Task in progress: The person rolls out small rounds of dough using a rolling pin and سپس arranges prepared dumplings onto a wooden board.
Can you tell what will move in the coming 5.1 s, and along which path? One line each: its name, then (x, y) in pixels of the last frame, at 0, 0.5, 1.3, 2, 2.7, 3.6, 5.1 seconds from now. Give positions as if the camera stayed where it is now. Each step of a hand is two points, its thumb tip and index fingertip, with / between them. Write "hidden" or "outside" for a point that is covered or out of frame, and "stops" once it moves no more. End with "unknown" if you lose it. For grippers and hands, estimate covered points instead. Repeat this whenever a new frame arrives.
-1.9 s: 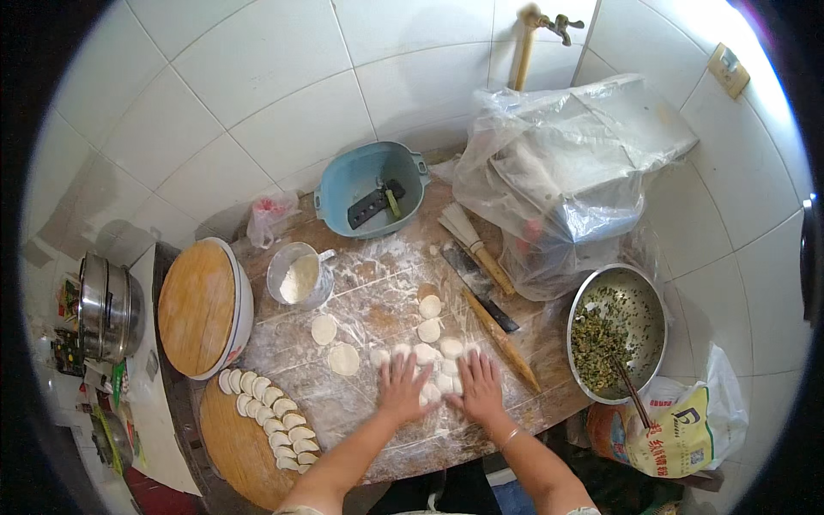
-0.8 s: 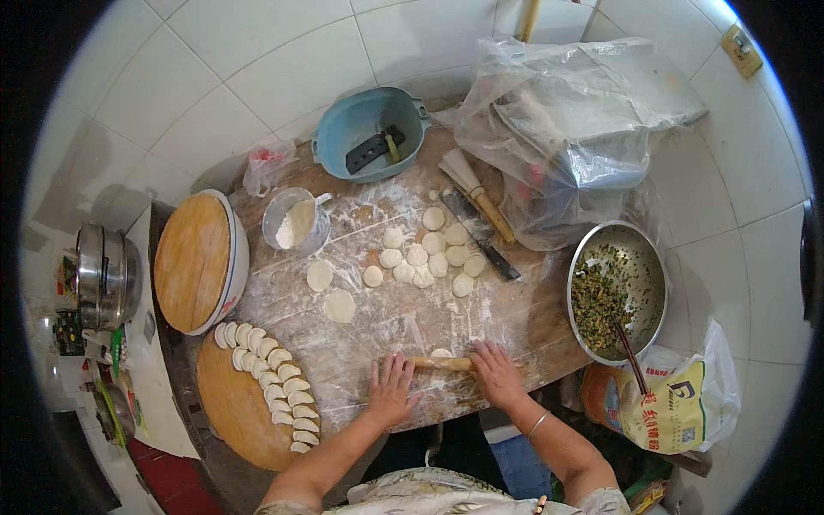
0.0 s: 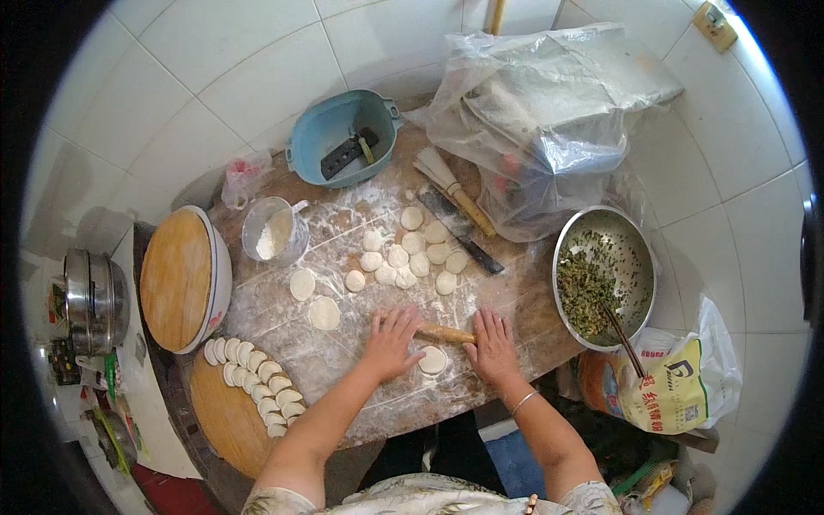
wooden rolling pin: (438, 332) (439, 334) (422, 347) (429, 346) (464, 302) (457, 327) (418, 362)
small dough round: (433, 360) (433, 360) (427, 360) (428, 362) (428, 359) (288, 339) (288, 339)
small dough round: (355, 281) (355, 281) (355, 281) (355, 281) (355, 281) (418, 364) (421, 350)
left hand: (422, 356)/(416, 317) (416, 364)/(410, 324) (402, 362)/(393, 323) (402, 368)/(391, 329) (455, 399)/(450, 363) (440, 393)/(437, 356) (398, 386)/(393, 346)
right hand: (467, 345)/(479, 313) (468, 345)/(472, 325) (450, 341)/(475, 308) (457, 341)/(486, 310) (484, 345)/(495, 332) (482, 354)/(490, 340) (439, 372)/(443, 355)

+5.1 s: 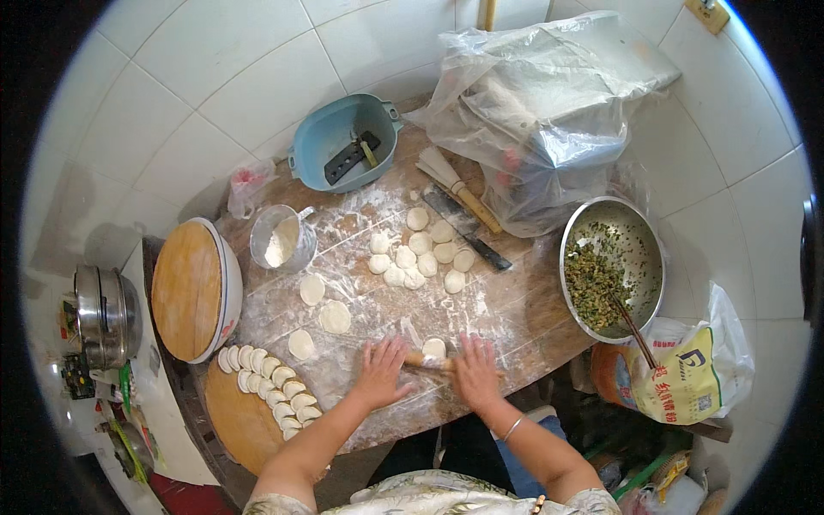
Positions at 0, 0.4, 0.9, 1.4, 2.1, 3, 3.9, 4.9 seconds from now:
wooden rolling pin: (431, 362) (426, 364) (434, 374) (426, 335) (432, 357) (494, 281) (437, 358) (444, 368)
small dough round: (434, 350) (436, 350) (438, 354) (435, 351) (438, 348) (327, 352) stops
small dough round: (394, 277) (394, 277) (394, 277) (394, 277) (394, 277) (392, 277) (446, 351) (447, 355)
left hand: (412, 387)/(405, 347) (405, 390)/(400, 351) (407, 402)/(403, 365) (407, 348)/(395, 308) (404, 384)/(391, 346) (425, 308)/(399, 276) (422, 384)/(410, 348) (423, 391)/(414, 356)
right hand: (452, 371)/(456, 354) (448, 376)/(461, 343) (466, 384)/(468, 364) (455, 331)/(481, 299) (456, 364)/(474, 324) (504, 328)/(514, 318) (462, 352)/(472, 322) (472, 371)/(479, 348)

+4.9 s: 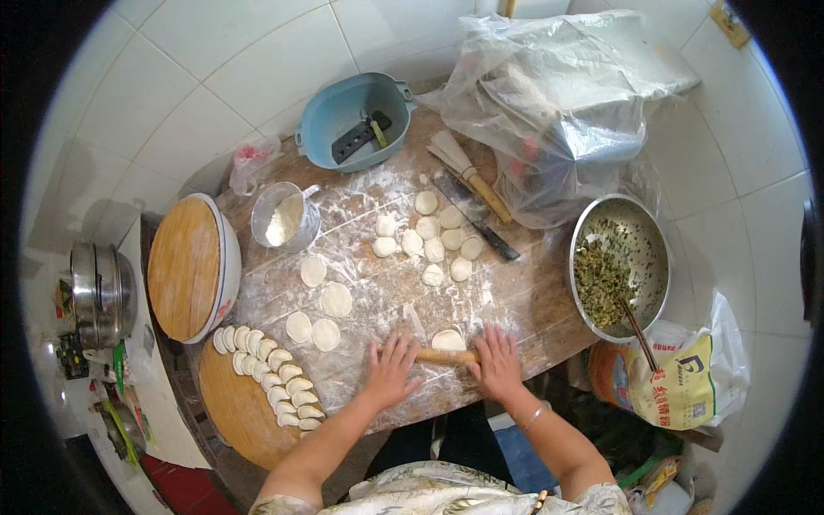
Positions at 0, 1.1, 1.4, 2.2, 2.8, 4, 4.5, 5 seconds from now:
wooden rolling pin: (444, 357) (436, 353) (450, 297) (497, 290) (440, 355) (455, 323) (432, 350) (436, 352)
small dough round: (448, 344) (448, 338) (453, 331) (354, 271) stops
small dough round: (384, 246) (384, 246) (384, 246) (395, 266) (442, 346) (442, 351) (443, 343) (445, 345)
left hand: (421, 378)/(414, 342) (406, 377)/(397, 342) (451, 342)/(438, 306) (424, 292)/(401, 263) (423, 369)/(407, 333) (431, 356)/(420, 315) (411, 366)/(403, 329) (406, 377)/(400, 339)
right hand: (472, 361)/(481, 337) (461, 361)/(479, 325) (479, 317)/(492, 291) (506, 330)/(517, 318) (464, 358)/(469, 330) (490, 331)/(490, 312) (454, 354)/(471, 319) (458, 360)/(482, 327)

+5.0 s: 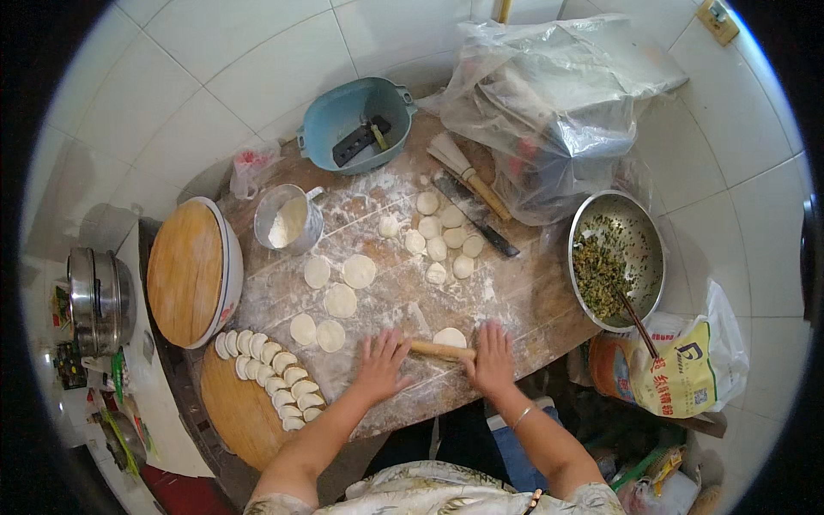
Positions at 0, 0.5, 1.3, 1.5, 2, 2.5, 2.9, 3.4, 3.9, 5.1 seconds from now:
wooden rolling pin: (440, 350) (439, 366) (466, 293) (477, 307) (443, 344) (480, 286) (510, 297) (504, 301) (451, 342) (447, 338)
small dough round: (449, 342) (449, 347) (449, 338) (447, 343) (446, 341) (443, 331) (366, 314) stops
small dough round: (436, 273) (436, 273) (436, 273) (436, 273) (436, 273) (436, 273) (436, 273) (466, 347) stops
left hand: (412, 376)/(404, 338) (411, 401)/(404, 363) (460, 365)/(446, 334) (465, 402)/(467, 372) (421, 362)/(412, 329) (469, 366)/(458, 331) (443, 304)/(424, 273) (486, 380)/(482, 342) (436, 359)/(419, 323) (430, 366)/(418, 328)
right hand: (463, 358)/(485, 324) (468, 379)/(477, 352) (490, 328)/(501, 310) (500, 339)/(511, 323) (471, 346)/(479, 320) (497, 319)/(506, 305) (518, 335)/(529, 324) (514, 334)/(524, 322) (476, 335)/(482, 306) (476, 339)/(501, 304)

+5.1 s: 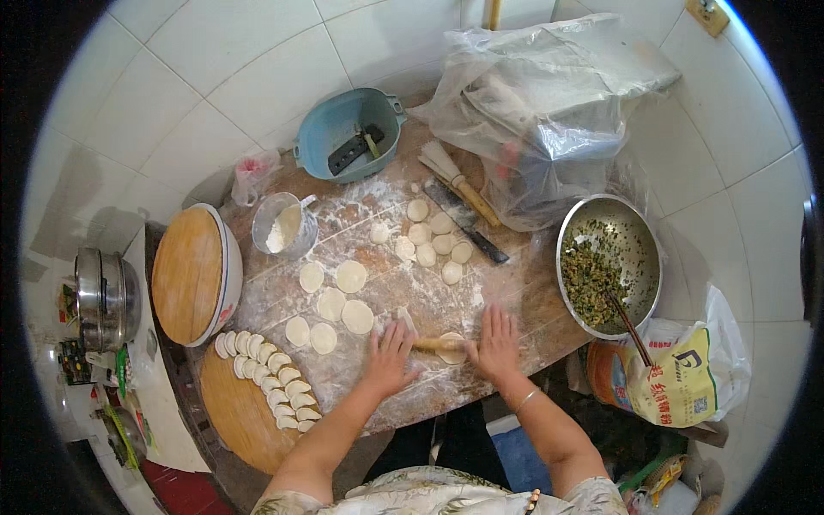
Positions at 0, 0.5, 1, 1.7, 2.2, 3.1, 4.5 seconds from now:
wooden rolling pin: (438, 344) (447, 366) (447, 344) (449, 353) (488, 297) (508, 288) (494, 291)
small dough round: (452, 348) (451, 351) (457, 345) (456, 349) (456, 344) (344, 354) (344, 354)
small dough round: (417, 210) (417, 210) (417, 210) (417, 210) (417, 210) (417, 210) (427, 263)
small dough round: (404, 248) (404, 248) (404, 248) (404, 248) (404, 248) (404, 248) (411, 310)
small dough round: (442, 223) (442, 223) (442, 223) (442, 223) (442, 223) (442, 223) (469, 272)
left hand: (421, 370)/(410, 333) (416, 396)/(406, 358) (425, 371)/(413, 333) (425, 378)/(413, 342) (487, 382)/(479, 347) (402, 305)/(378, 276) (472, 303)/(464, 273)
right hand: (467, 345)/(492, 311) (467, 373)/(487, 335) (480, 343)/(506, 311) (482, 354)/(487, 333) (501, 332)/(510, 320) (509, 317)/(513, 321) (501, 331)/(503, 333)

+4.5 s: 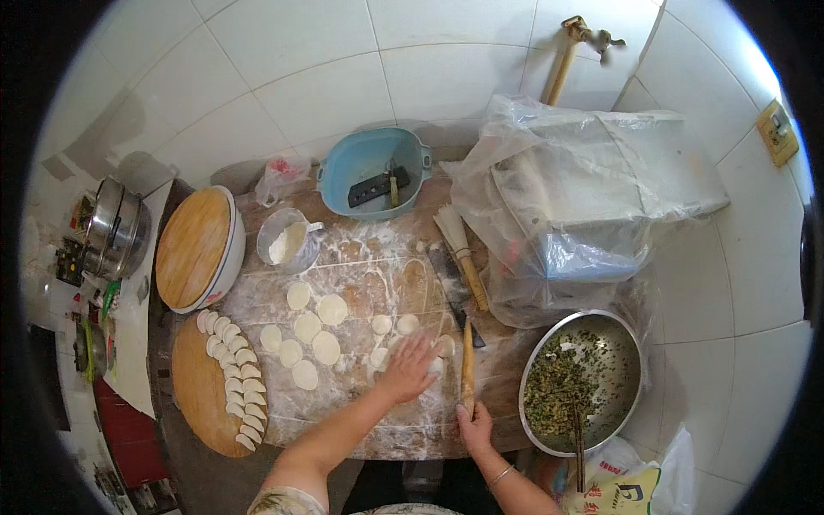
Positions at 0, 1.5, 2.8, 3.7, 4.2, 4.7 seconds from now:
wooden rolling pin: (467, 367) (497, 350) (482, 347) (444, 384) (430, 404) (403, 430)
small dough round: (381, 358) (400, 356) stops
small dough round: (410, 294) (410, 294) (413, 381) (410, 388) stops
small dough round: (444, 345) (434, 366) stops
small dough round: (409, 316) (409, 316) (399, 390) (399, 426) stops
left hand: (439, 372)/(442, 342) (336, 320)/(321, 291) (426, 394)/(416, 366) (424, 444)/(412, 412) (409, 441)/(394, 416) (389, 445)/(367, 414)
right hand: (459, 406)/(461, 408) (481, 392)/(482, 392) (467, 381)/(468, 381) (465, 416)/(471, 405) (459, 427)/(463, 416) (424, 439)/(432, 411)

